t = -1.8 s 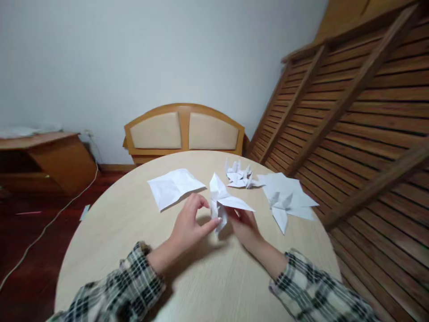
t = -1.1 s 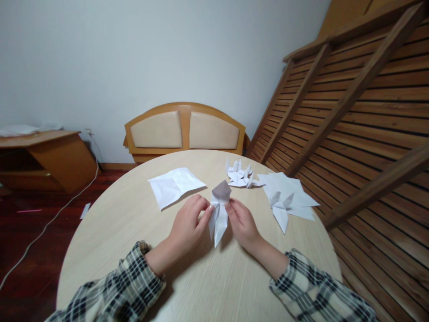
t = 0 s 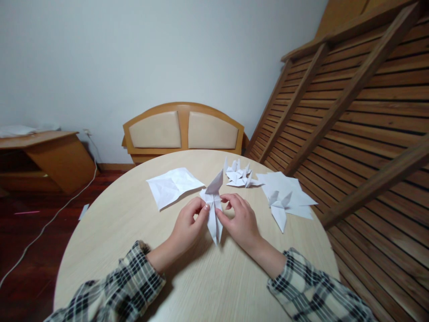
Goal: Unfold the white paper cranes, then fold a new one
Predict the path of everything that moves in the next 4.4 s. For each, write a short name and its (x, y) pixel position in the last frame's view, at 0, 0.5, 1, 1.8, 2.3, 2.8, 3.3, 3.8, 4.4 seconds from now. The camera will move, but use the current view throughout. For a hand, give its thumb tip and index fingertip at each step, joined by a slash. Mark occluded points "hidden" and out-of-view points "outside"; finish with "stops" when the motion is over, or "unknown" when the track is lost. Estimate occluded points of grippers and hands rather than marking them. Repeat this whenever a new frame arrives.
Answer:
left hand: (209, 205)/(205, 216) (207, 204)/(203, 214) (206, 206)/(202, 202) (199, 197)/(197, 207) (207, 198)/(210, 197) unknown
right hand: (218, 208)/(219, 199) (222, 203)/(220, 208) (219, 204)/(218, 209) (220, 205)/(220, 212) (222, 203)/(219, 211) (220, 202)/(215, 210) (220, 202)/(225, 214) stops

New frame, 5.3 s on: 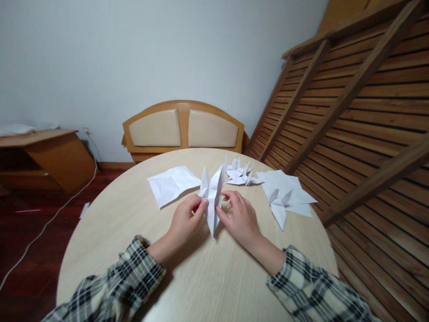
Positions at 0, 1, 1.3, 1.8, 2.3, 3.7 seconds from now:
left hand: (207, 200)/(202, 213) (205, 199)/(201, 213) (208, 202)/(202, 216) (204, 200)/(201, 205) (208, 207)/(203, 208) (201, 198)/(197, 207)
right hand: (218, 207)/(220, 197) (224, 203)/(221, 203) (223, 198)/(223, 206) (222, 197)/(223, 207) (219, 202)/(221, 214) (221, 205)/(221, 195)

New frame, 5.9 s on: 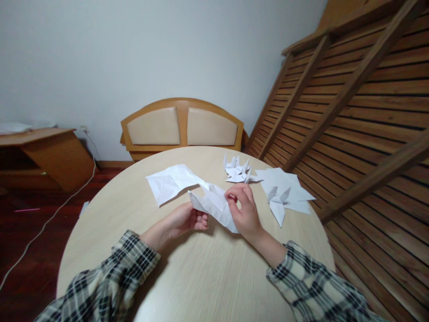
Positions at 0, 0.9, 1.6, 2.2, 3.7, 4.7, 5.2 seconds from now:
white paper crane (creased paper square): (214, 205) (203, 196) (203, 196) (208, 196) (211, 189) (209, 195) (203, 195)
left hand: (206, 204)/(206, 213) (198, 193)/(198, 197) (197, 193)/(197, 197) (202, 196)/(205, 198) (185, 186)/(179, 196) (181, 188)/(174, 196) (178, 188)/(172, 198)
right hand: (230, 196)/(225, 196) (219, 207)/(212, 188) (224, 207)/(210, 190) (227, 197)/(216, 190) (238, 186)/(232, 186) (235, 196)/(233, 197) (229, 194)/(229, 189)

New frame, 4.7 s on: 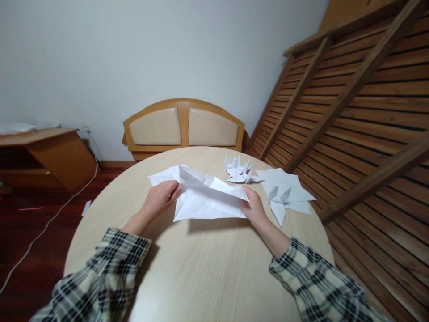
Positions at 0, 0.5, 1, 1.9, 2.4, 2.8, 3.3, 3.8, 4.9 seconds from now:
white paper crane (creased paper square): (209, 195) (203, 195) (199, 196) (211, 204) (211, 208) (209, 221) (208, 225) (207, 221) (207, 215)
left hand: (181, 188)/(174, 196) (178, 188)/(172, 197) (180, 189)/(173, 199) (184, 194)/(176, 203) (189, 202)/(190, 201) (187, 193)/(190, 193) (189, 195)/(187, 196) (186, 188)/(186, 192) (182, 184)/(183, 191)
right hand: (235, 196)/(233, 197) (229, 194)/(229, 189) (227, 191)/(225, 189) (244, 180)/(239, 187) (241, 181)/(236, 186) (234, 186)/(232, 194) (233, 187)/(231, 196) (232, 187)/(231, 196) (238, 182)/(232, 185)

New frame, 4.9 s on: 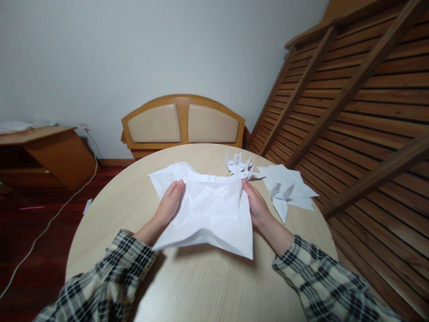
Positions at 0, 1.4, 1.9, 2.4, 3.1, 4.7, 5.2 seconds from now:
white paper crane (creased paper square): (210, 213) (201, 176) (205, 177) (211, 186) (211, 187) (183, 179) (187, 182)
left hand: (184, 182)/(186, 189) (176, 178)/(175, 189) (181, 179)/(181, 186) (188, 181)/(188, 190) (185, 182)/(190, 183) (160, 181)/(153, 173) (183, 191)/(185, 186)
right hand: (242, 179)/(235, 182) (229, 188)/(228, 199) (231, 189)/(230, 199) (231, 186)/(228, 189) (234, 185)/(222, 187) (238, 185)/(235, 184) (237, 185)/(234, 185)

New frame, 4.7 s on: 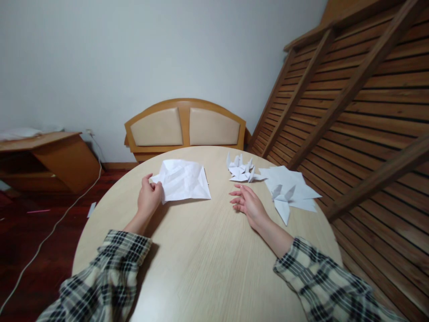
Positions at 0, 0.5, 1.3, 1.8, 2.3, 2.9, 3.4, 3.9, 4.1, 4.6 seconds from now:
white paper crane: (282, 202) (282, 202) (282, 202) (277, 188) (217, 193) (210, 200) stops
left hand: (161, 183)/(155, 175) (183, 193)/(186, 188) (183, 194)/(182, 188) (192, 197)/(197, 193) (203, 204)/(208, 197) (210, 211)/(211, 196) (207, 207)/(208, 199) stops
right hand: (238, 187)/(235, 186) (237, 186)/(235, 186) (253, 184)/(250, 172) (273, 187)/(272, 185) (227, 196)/(221, 188) (219, 203)/(216, 190) (224, 196)/(225, 194) (231, 187)/(232, 198) (235, 186)/(230, 197) (229, 196)/(222, 194)

